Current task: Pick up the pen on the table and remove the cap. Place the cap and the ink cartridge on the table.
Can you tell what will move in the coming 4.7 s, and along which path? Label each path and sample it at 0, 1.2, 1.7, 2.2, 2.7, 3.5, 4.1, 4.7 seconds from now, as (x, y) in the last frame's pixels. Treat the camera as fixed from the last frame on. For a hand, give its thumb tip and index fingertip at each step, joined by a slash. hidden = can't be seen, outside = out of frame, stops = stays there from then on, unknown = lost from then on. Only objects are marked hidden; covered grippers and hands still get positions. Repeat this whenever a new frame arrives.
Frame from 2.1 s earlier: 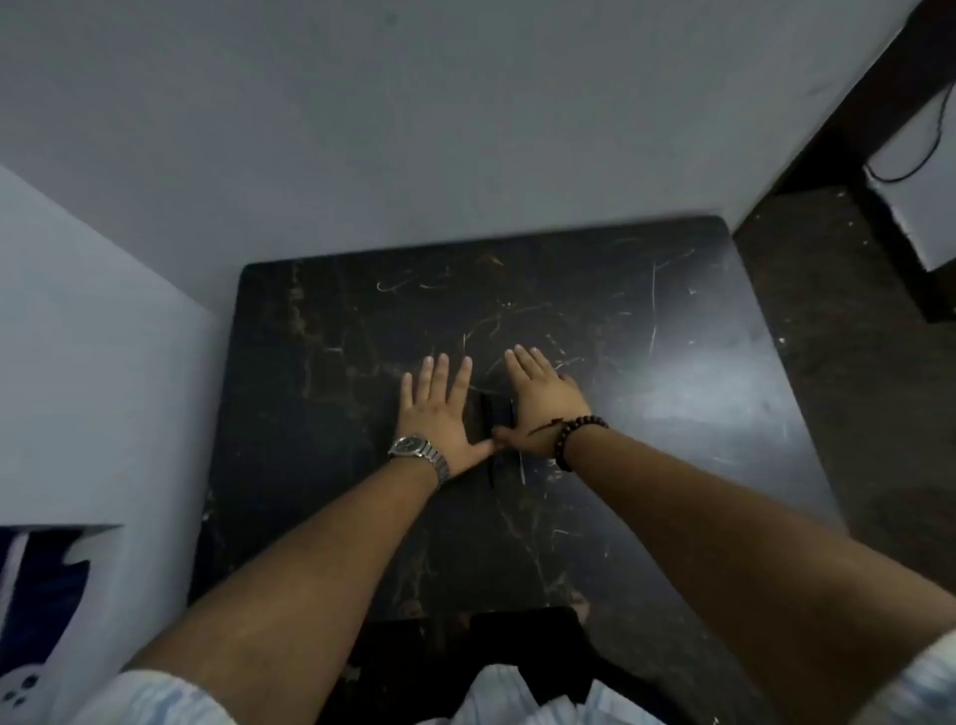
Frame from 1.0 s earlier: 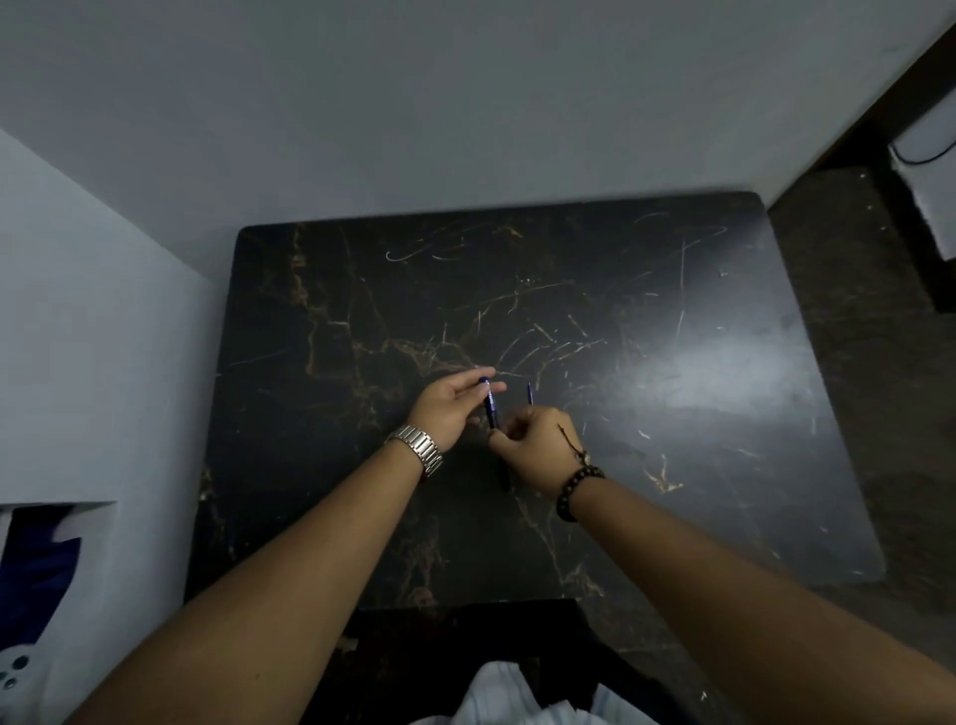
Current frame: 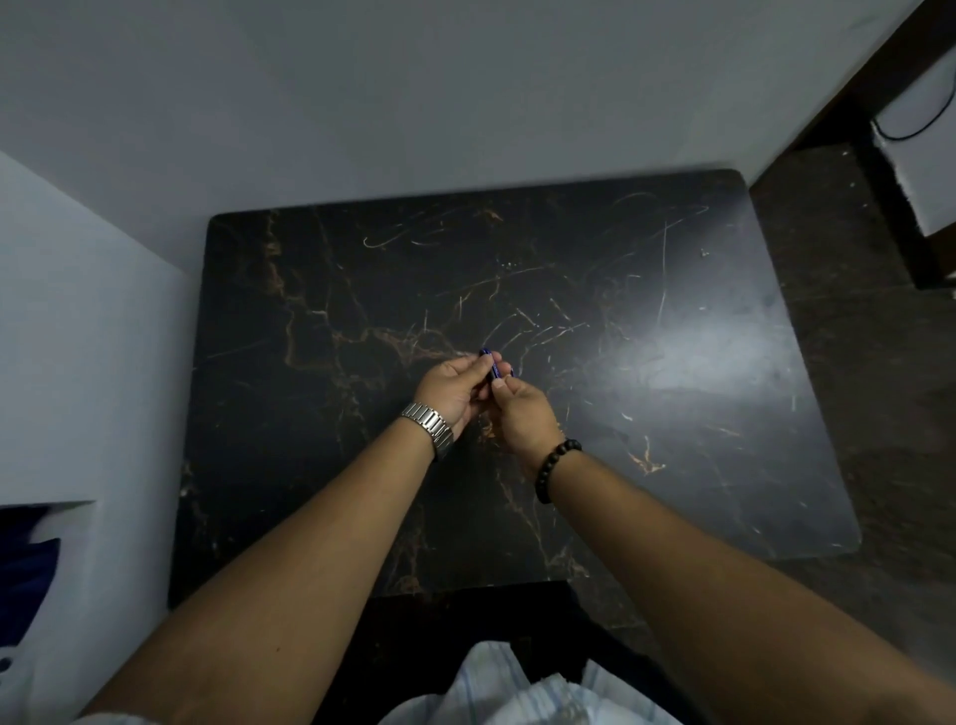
black pen barrel: hidden (510, 453) (492, 465) (507, 458) (499, 457) (495, 453) stops
dark blue pen cap: (491, 368) (462, 376) stops
left hand: (490, 363)/(500, 359) (481, 390)/(491, 385) (487, 409)/(503, 400) (501, 406)/(496, 396) (500, 407)/(492, 395) (482, 391)/(501, 385) stops
right hand: (497, 383)/(481, 396) (507, 432)/(500, 419) (492, 438)/(476, 440) (494, 432)/(495, 430) (490, 432)/(489, 431) stops

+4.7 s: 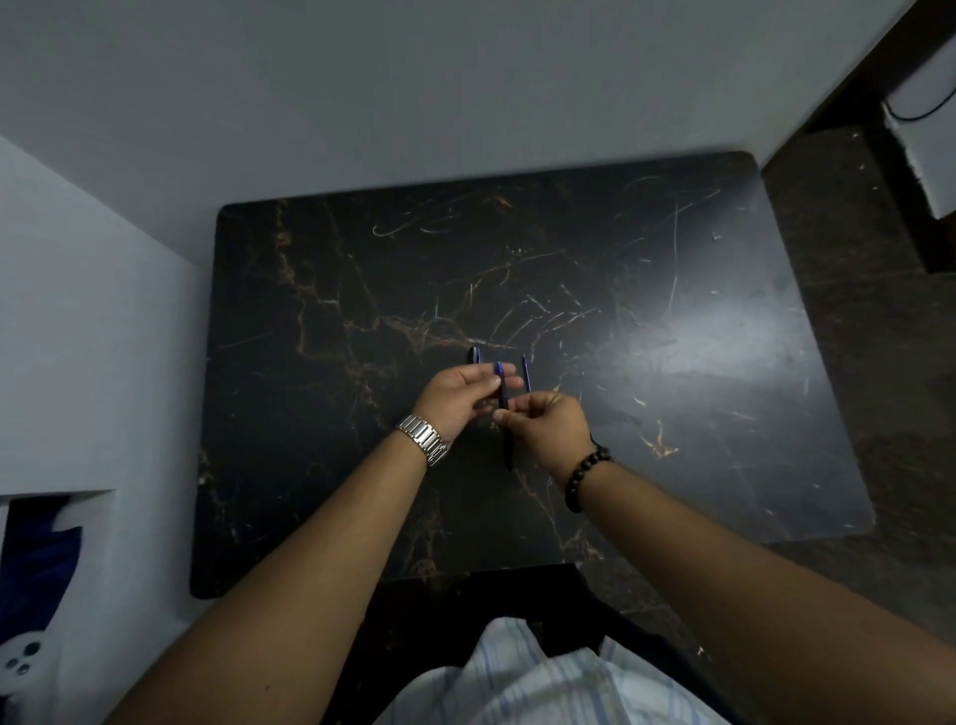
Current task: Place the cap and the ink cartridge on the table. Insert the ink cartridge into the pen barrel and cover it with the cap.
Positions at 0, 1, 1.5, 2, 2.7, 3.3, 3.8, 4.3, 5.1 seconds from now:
black pen barrel: (506, 438) (510, 453) (514, 460) (515, 454) (513, 466) (520, 466) (507, 440) (479, 440) (479, 434)
blue pen tip section: (499, 381) (452, 378) (448, 410) (446, 408) stops
blue ink cartridge: hidden (500, 407) (503, 414) (507, 408) (450, 340) (423, 396) stops
blue ink cartridge: (527, 375) (527, 375) (527, 375) (527, 375) (527, 375) (527, 375) (527, 375) (527, 375) (508, 372)
left hand: (495, 380)/(511, 372) (459, 379)/(452, 374) (463, 410)/(448, 405) (512, 404)/(509, 403) (442, 318)/(443, 322) (433, 373)/(426, 384) (505, 470)/(498, 454) (488, 450)/(474, 442) (490, 445)/(476, 437)
right hand: (497, 416)/(500, 414) (496, 438)/(501, 431) (498, 443)/(505, 437) (502, 440)/(509, 437) (499, 450)/(508, 447) (506, 450)/(513, 447) (495, 431)/(506, 428) (545, 380)/(550, 390) (520, 385)/(527, 389)

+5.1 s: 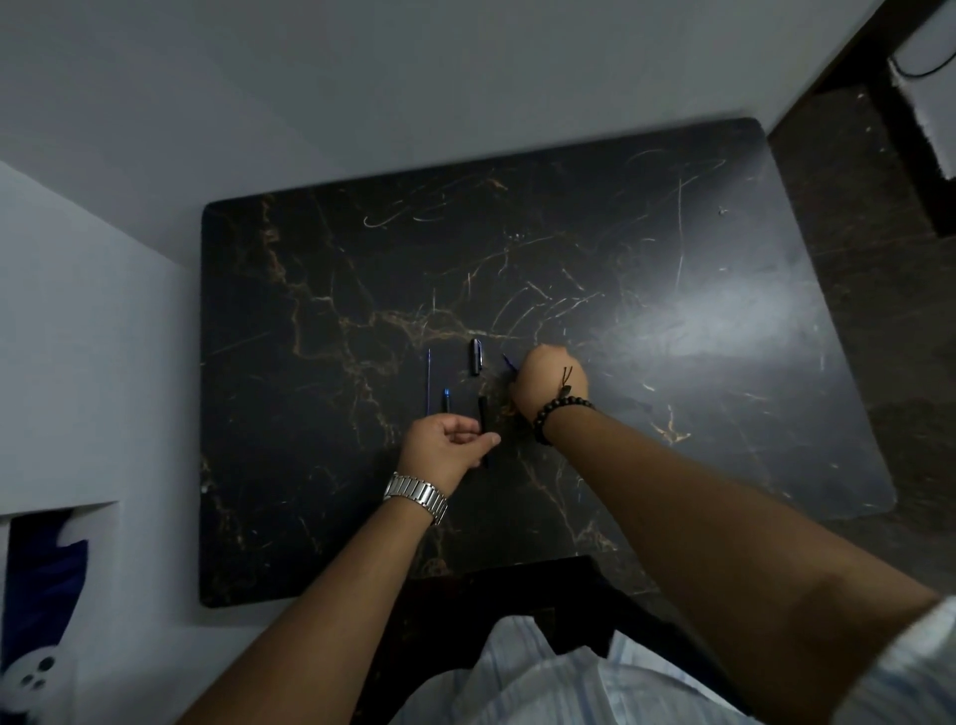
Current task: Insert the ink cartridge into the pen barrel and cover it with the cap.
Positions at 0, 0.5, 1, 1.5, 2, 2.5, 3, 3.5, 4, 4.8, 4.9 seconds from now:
black pen barrel: (484, 429) (497, 417) (502, 413) (496, 425) (457, 447) (442, 452) (466, 441) (471, 447) (474, 449) (493, 434) (495, 431)
blue pen tip section: (445, 401) (445, 401) (445, 401) (445, 401) (445, 401) (467, 376) (492, 348) (485, 354) (486, 359) (496, 381) (499, 378)
blue ink cartridge: (512, 369) (553, 327) (524, 339) (499, 380) (450, 402) (432, 410) (463, 396) (470, 402) (476, 405) hidden hidden
left hand: (497, 440)/(482, 432) (505, 428)/(498, 414) (509, 428)/(505, 414) (502, 440)/(496, 427) (464, 460)/(457, 448) (449, 464)/(441, 455) (473, 455)/(462, 444) (478, 460)/(469, 447) (480, 464)/(473, 450) (499, 447)/(497, 433) (501, 446)/(500, 433)
right hand: (525, 376)/(531, 380) (557, 322)/(554, 329) (524, 339)/(521, 343) (502, 391)/(503, 401) (450, 389)/(477, 398) (452, 380)/(461, 392) (490, 356)/(489, 356) (481, 366)/(488, 359) (482, 372)/(486, 362) (496, 393)/(497, 386) (501, 392)/(495, 384)

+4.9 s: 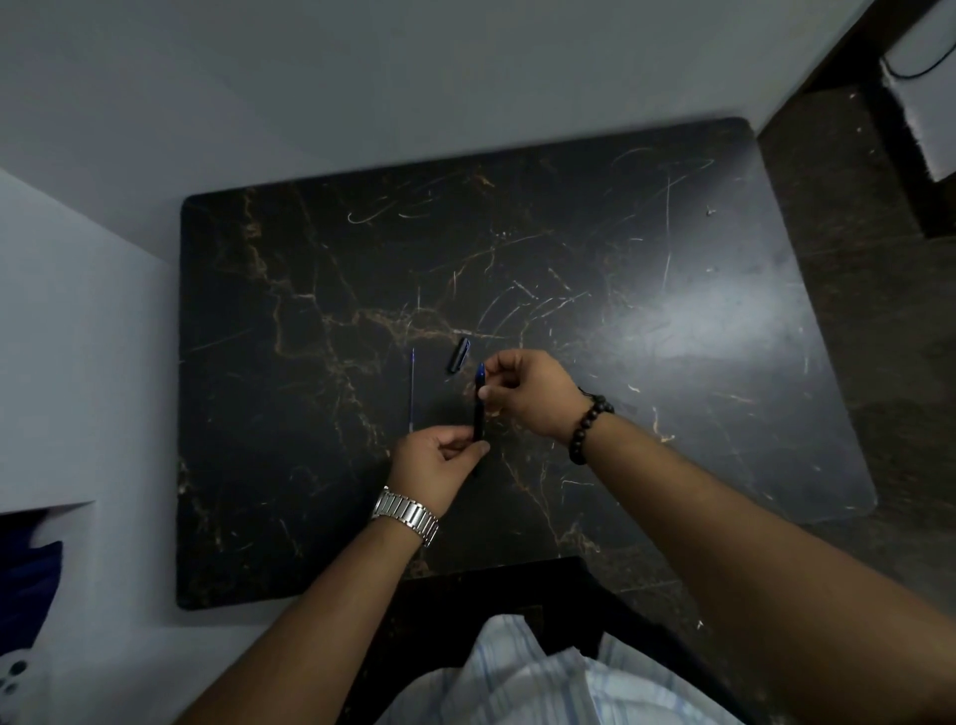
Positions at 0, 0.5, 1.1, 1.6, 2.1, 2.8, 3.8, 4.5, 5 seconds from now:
black pen barrel: (478, 433) (485, 435) (491, 423) (493, 422) (493, 423) (495, 424) (497, 425) (489, 424) (465, 426)
blue pen tip section: (481, 380) (488, 378) (491, 370) (491, 371) (488, 369) (493, 370) (495, 370) (484, 369) (462, 375)
left hand: (484, 448)/(483, 435) (491, 446)/(493, 433) (498, 431)/(493, 420) (498, 433)/(492, 419) (496, 433)/(492, 420) (499, 432)/(495, 417) (501, 434)/(500, 421) (492, 432)/(491, 417) (470, 436)/(471, 424)
right hand: (484, 394)/(477, 386) (494, 392)/(484, 384) (490, 383)/(486, 373) (493, 379)/(491, 368) (495, 377)/(479, 367) (484, 387)/(497, 370) (490, 386)/(496, 375) (487, 383)/(483, 372) (473, 381)/(466, 373)

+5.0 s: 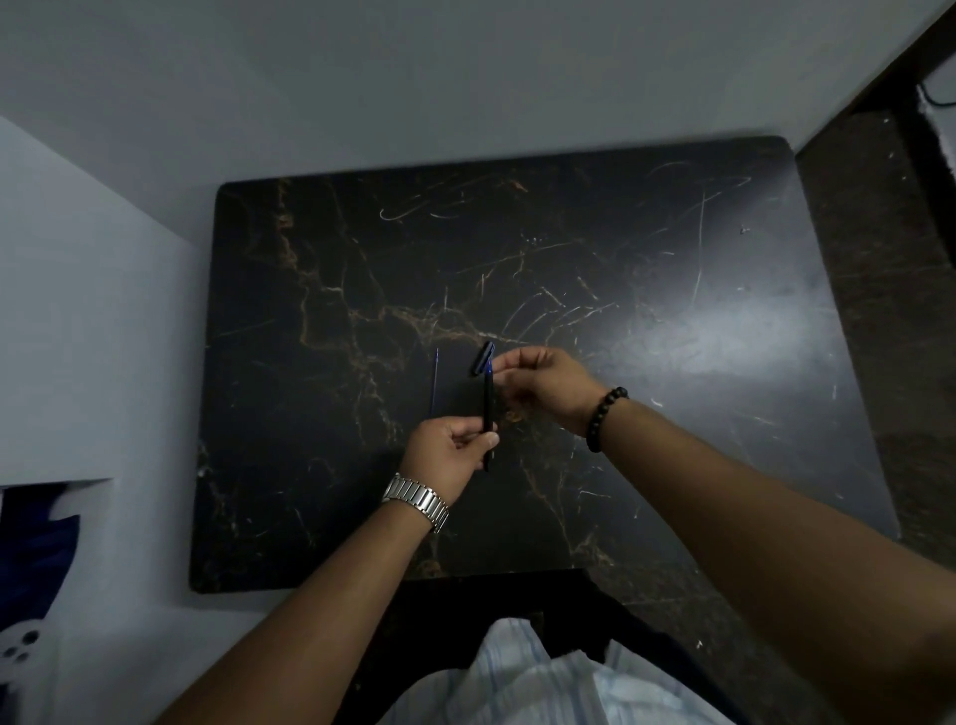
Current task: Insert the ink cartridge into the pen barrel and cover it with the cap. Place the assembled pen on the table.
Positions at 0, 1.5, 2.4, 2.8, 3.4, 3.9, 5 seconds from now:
black pen barrel: (487, 429) (486, 431) (491, 432) (512, 442) (498, 414) (528, 405) (547, 399)
dark blue pen cap: (482, 357) (501, 339) (501, 368) (520, 375) (501, 350) (533, 344) (542, 342)
blue ink cartridge: (433, 387) (433, 387) (433, 387) (433, 387) (433, 387) (436, 389) (484, 383)
left hand: (492, 439)/(494, 428) (490, 443)/(495, 431) (500, 443)/(494, 435) (522, 450)/(517, 452) (510, 421)/(505, 415) (440, 377)/(430, 391) (492, 374)/(478, 387)
right hand: (499, 385)/(493, 377) (509, 332)/(503, 322) (500, 338)/(477, 387) (515, 348)/(493, 385) (503, 390)/(495, 390) (532, 379)/(533, 379) (543, 369)/(552, 371)

